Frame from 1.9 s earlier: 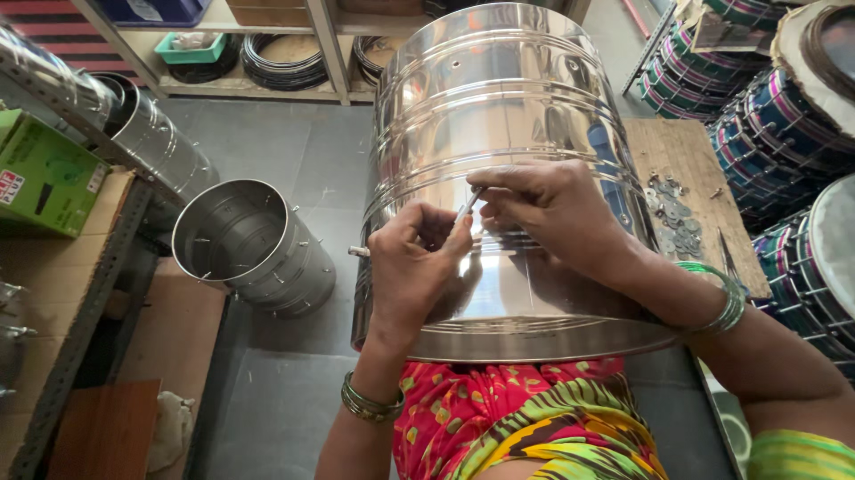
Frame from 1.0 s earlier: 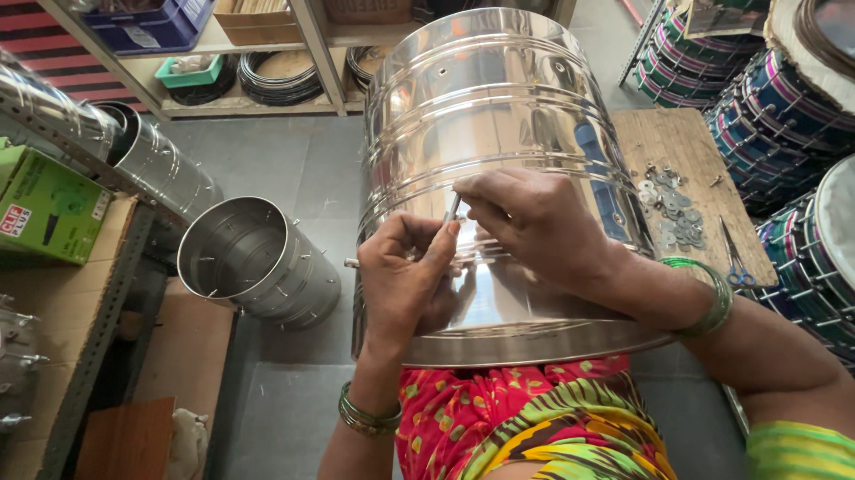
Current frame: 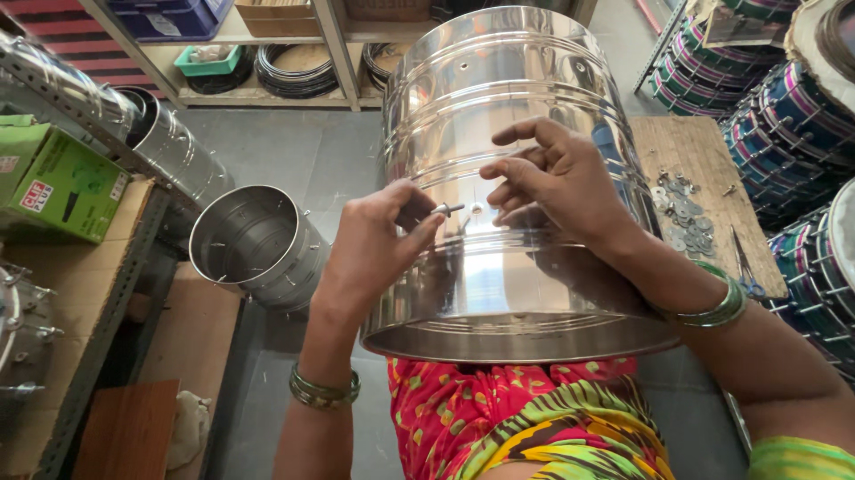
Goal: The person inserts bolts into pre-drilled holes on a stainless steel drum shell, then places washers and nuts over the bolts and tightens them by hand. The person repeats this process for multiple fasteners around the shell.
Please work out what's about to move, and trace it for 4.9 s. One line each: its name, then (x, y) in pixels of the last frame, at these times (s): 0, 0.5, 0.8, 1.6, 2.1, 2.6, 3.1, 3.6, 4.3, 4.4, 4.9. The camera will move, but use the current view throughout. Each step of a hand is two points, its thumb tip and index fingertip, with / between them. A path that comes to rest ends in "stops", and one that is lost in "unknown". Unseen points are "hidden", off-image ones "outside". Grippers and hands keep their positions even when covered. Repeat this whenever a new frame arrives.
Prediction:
large stainless steel drum shell: (508, 180) (508, 180) (508, 180) (508, 180) (508, 180) (508, 180) (508, 180) (505, 181) (489, 182) stops
metal lug bolt: (444, 211) (464, 204) (469, 203) (480, 201) (485, 200) hidden hidden hidden (477, 179) (474, 178) (453, 185)
left hand: (442, 217)/(432, 209) (469, 202)/(460, 192) (480, 196)/(471, 191) (486, 198)/(475, 194) (487, 199)/(473, 196) (498, 192)/(482, 187) (493, 185)/(478, 186) (498, 179)/(481, 176) (511, 177)/(478, 175) (511, 178)/(475, 176) (478, 185)/(453, 176)
right hand: (505, 162)/(499, 142) (505, 158)/(498, 141) (519, 146)/(510, 131) (506, 387)/(489, 388) (498, 366)/(482, 368) (498, 355)/(485, 358) (506, 357)/(492, 359) (541, 356)/(527, 349) (602, 354)/(591, 354) (616, 362)/(605, 362) (672, 286)/(671, 281)

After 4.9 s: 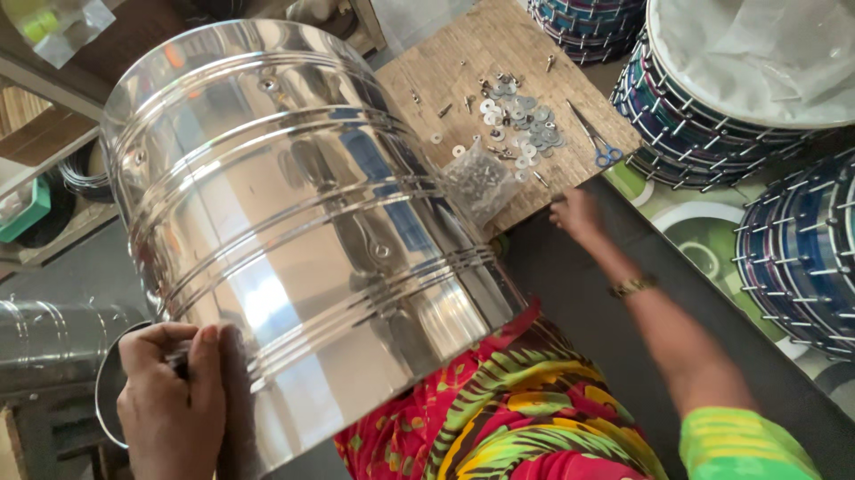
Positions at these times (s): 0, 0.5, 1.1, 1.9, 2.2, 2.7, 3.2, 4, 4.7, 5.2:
large stainless steel drum shell: (297, 240) (315, 244) (312, 257) (312, 257) (298, 254) (299, 239) (293, 241) (312, 248) (313, 239) (303, 250)
blue-handled scissors: (594, 137) (594, 137) (593, 153) (611, 171) (618, 124) (18, 420) outside outside (66, 429) outside
metal lug bolt: (178, 355) (184, 395) outside (112, 479) outside outside outside outside outside outside
left hand: (210, 333)/(178, 338) (196, 364)/(148, 372) (132, 424)/(149, 422) (104, 446)/(80, 452) outside outside outside outside (167, 478)/(157, 478) (146, 474)/(132, 475)
right hand: (554, 205)/(552, 199) (552, 173)/(555, 173) (594, 170)/(613, 162) (610, 177)/(637, 165) (626, 112)/(629, 121) (173, 295)/(163, 277) (54, 431)/(39, 391) outside (162, 293)/(187, 295) (101, 443)/(118, 422)

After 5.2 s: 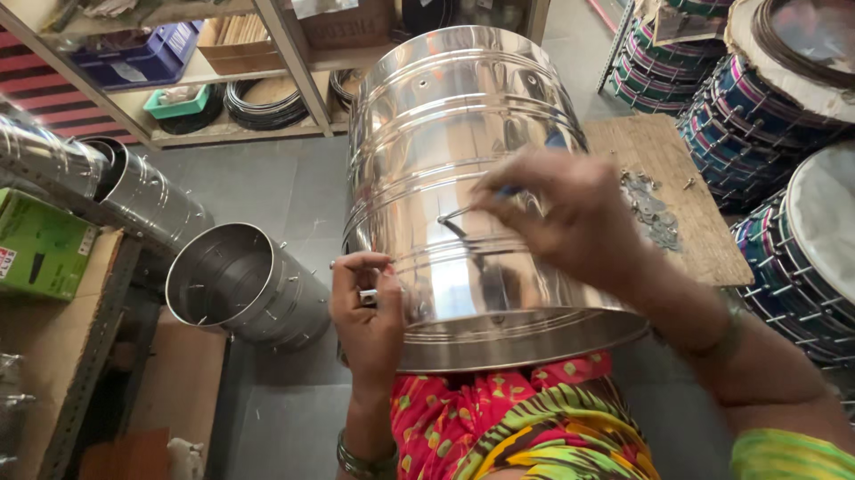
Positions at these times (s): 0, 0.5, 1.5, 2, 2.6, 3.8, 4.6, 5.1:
blue-handled scissors: (484, 203) (448, 264) (419, 203) hidden hidden (496, 193) (482, 223) (436, 152)
metal lug bolt: (370, 296) (372, 297) (402, 331) (397, 326) (394, 333) (387, 321) (404, 307) (399, 319)
left hand: (388, 266)/(383, 261) (390, 272)/(382, 265) (419, 301)/(414, 294) (415, 301)/(411, 295) (413, 309)/(411, 303) (408, 296)/(405, 292) (420, 281)/(419, 278) (417, 288)/(416, 286)
right hand: (473, 202)/(482, 197) (425, 341)/(429, 322) (317, 155)/(356, 170) (288, 214)/(281, 211) (280, 265)/(274, 273) (507, 157)/(508, 144) (480, 241)/(503, 220) (410, 87)/(415, 86)

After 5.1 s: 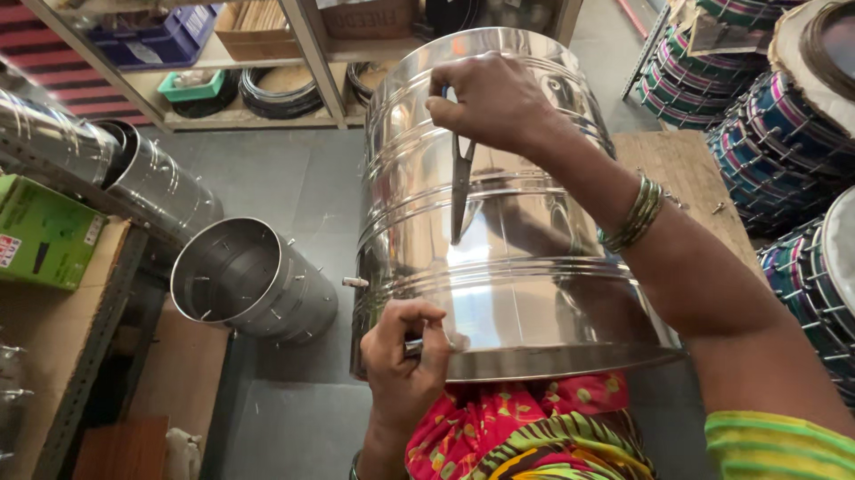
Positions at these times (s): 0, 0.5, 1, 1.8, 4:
large stainless steel drum shell: (497, 207) (486, 211) (480, 211) (477, 221) (526, 202)
blue-handled scissors: (461, 171) (440, 199) (405, 233) hidden (843, 314)
metal lug bolt: (415, 347) (421, 345) (436, 364) hidden hidden
left hand: (435, 315)/(434, 314) (442, 314)/(442, 312) (455, 338)/(455, 335) (459, 363)/(459, 373) (466, 214)/(431, 171)
right hand: (438, 105)/(443, 103) (371, 133)/(390, 122) (280, 234)/(317, 231) (320, 335)/(294, 354) outside

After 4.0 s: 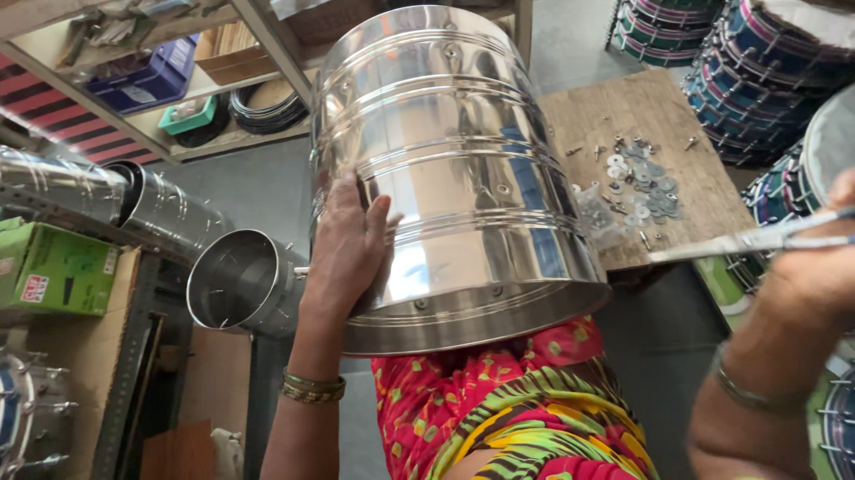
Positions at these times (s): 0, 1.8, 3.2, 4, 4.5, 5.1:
large stainless steel drum shell: (441, 180) (434, 178) (429, 177) (405, 183) (434, 181) (445, 173)
blue-handled scissors: (761, 240) hidden (572, 186) (597, 145) (614, 117) (637, 139)
left hand: (381, 201)/(348, 166) (409, 233)/(380, 180) (400, 240)/(364, 184) (422, 260)/(365, 195) (397, 250)/(360, 190) (358, 256)/(335, 205)

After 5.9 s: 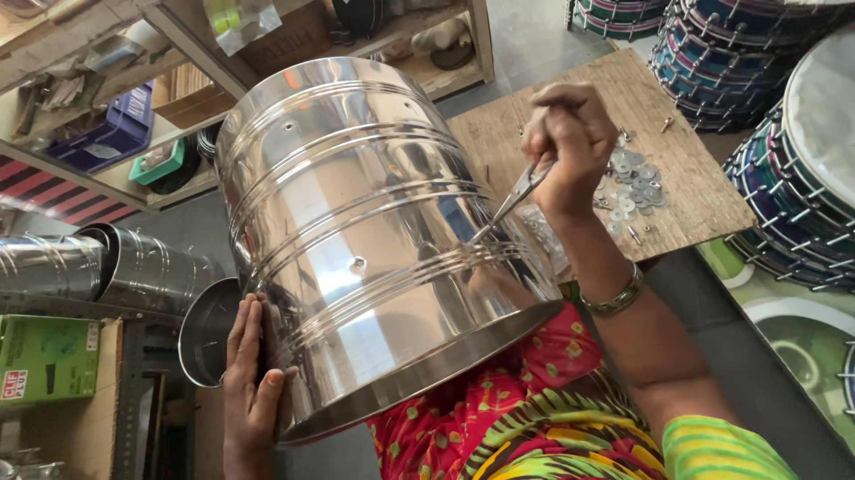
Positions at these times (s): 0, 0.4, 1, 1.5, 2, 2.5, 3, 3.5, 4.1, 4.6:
blue-handled scissors: (521, 191) (535, 192) (550, 192) (568, 232) (590, 245) (587, 234) (542, 192) (556, 191) (510, 165) (540, 183)
left hand: (273, 360)/(254, 300) (283, 366)/(258, 300) (297, 365)/(268, 296) (305, 353)/(278, 286) (296, 354)/(267, 286) (297, 353)/(269, 283) (288, 365)/(261, 295) (307, 347)/(275, 278) (303, 348)/(275, 278) (303, 354)/(272, 283)
right hand: (551, 107)/(537, 104) (427, 125)/(413, 129) (599, 102)/(584, 103) (617, 203)/(615, 197) (602, 252)/(613, 241) (612, 226)/(631, 217) (551, 139)/(560, 157) (578, 143)/(581, 161) (470, 73)/(493, 106) (544, 111)/(558, 138)

